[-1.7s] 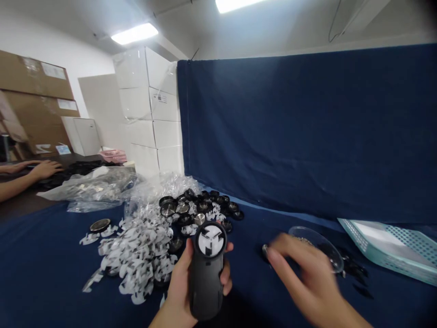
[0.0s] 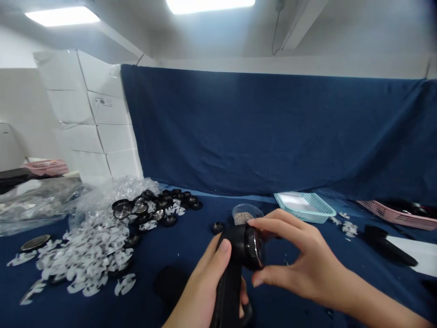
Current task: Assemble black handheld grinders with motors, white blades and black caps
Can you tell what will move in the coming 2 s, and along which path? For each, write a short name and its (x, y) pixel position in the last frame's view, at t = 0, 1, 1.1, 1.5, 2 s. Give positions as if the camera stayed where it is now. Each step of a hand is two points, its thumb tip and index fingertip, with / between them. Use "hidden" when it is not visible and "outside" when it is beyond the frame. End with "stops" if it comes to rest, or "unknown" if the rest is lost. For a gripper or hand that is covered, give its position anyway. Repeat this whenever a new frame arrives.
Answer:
black handheld grinder body: (230, 273) (237, 227) (240, 228) (247, 234) (260, 244)
round black cap with metal mesh: (255, 248) (260, 220) (263, 221) (273, 227) hidden
left hand: (228, 240)/(243, 251) (246, 226)/(232, 207) (246, 225)/(235, 208) (254, 234)/(243, 211) (270, 262)/(254, 215)
right hand: (254, 284)/(250, 224) (277, 219)/(252, 231) (272, 233)/(262, 203) (263, 248)/(261, 206) (268, 213)/(242, 218)

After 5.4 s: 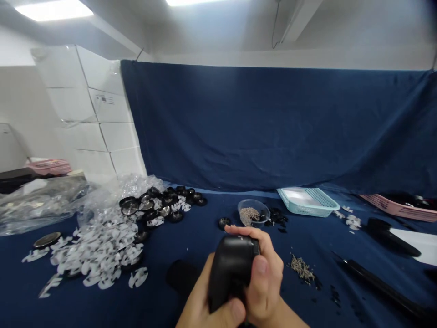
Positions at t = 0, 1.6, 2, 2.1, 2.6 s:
black handheld grinder body: (229, 272) (234, 296) (238, 303) (237, 310) (226, 324)
right hand: (254, 255)/(236, 231) (251, 321)/(240, 272) (254, 326)/(243, 274) outside/(244, 279) outside/(227, 324)

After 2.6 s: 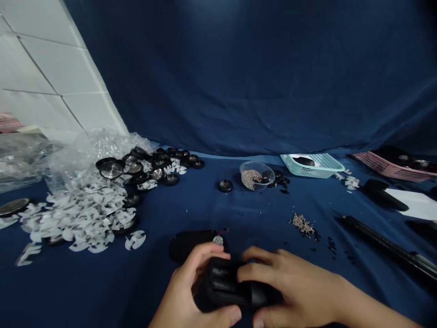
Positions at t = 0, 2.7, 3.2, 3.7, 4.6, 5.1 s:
black handheld grinder body: (236, 287) (221, 251) (225, 252) (238, 251) (260, 252) (252, 236)
flat black oval cover: (191, 245) (191, 245) (191, 245) (191, 245) (211, 273) (226, 288)
small silver motor with red wires: (218, 241) (218, 241) (218, 241) (218, 241) (218, 241) (252, 274)
right hand: outside/(235, 284) (234, 241)/(236, 212) (244, 240)/(239, 212) (257, 228)/(246, 216) (281, 219)/(265, 214) (279, 216)/(269, 208)

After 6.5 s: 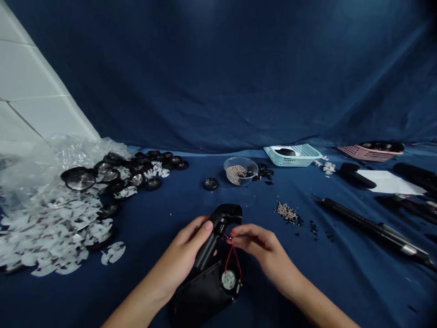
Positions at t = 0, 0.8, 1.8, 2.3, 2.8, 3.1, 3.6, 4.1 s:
black handheld grinder body: (213, 235) (209, 225) hidden hidden (198, 228) stops
small silver motor with red wires: (229, 280) hidden (235, 250) hidden hidden hidden hidden hidden
black handheld grinder body: (285, 152) (285, 152) (285, 152) (261, 157) (216, 166) (144, 225) (139, 235) (146, 214)
left hand: (213, 221)/(218, 220) (201, 213)/(206, 217) unknown
right hand: (239, 242)/(234, 233) (218, 250)/(222, 232) (244, 216)/(242, 205) unknown

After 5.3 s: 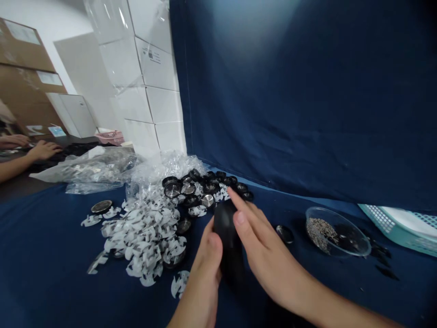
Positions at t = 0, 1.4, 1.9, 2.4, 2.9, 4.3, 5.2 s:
black handheld grinder body: (229, 241) (215, 252) (218, 261) (220, 265) (221, 263) (223, 268) (214, 265)
white plastic blade: hidden (234, 205) (220, 214) (223, 217) (227, 223) (230, 225) (222, 223)
round black cap with metal mesh: hidden (165, 182) (165, 182) (165, 182) (165, 182) (165, 182) (176, 180)
left hand: (212, 231)/(224, 223) (206, 229)/(225, 230) (211, 232)/(229, 233) (213, 234)/(231, 237) (214, 234)/(231, 237) (215, 234)/(236, 239) (211, 232)/(230, 241)
right hand: (234, 221)/(234, 189) (234, 197)/(228, 195) (233, 214)/(224, 211) (237, 224)/(226, 225) (241, 230)/(222, 224) (231, 218)/(232, 228) (162, 189)/(166, 180)

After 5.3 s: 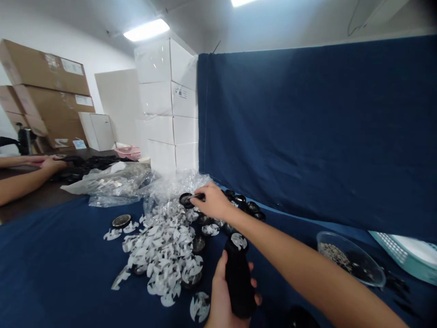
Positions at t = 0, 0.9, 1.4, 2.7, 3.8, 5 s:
black handheld grinder body: (240, 277) (254, 288) (287, 313) hidden outside hidden
round black cap with metal mesh: (199, 197) (264, 250) (311, 277) hidden hidden hidden
left hand: (228, 250)/(246, 258) (244, 253)/(267, 270) (278, 271)/(299, 304) unknown
right hand: (194, 200)/(196, 193) (271, 270)/(252, 233) (313, 302)/(294, 249) unknown

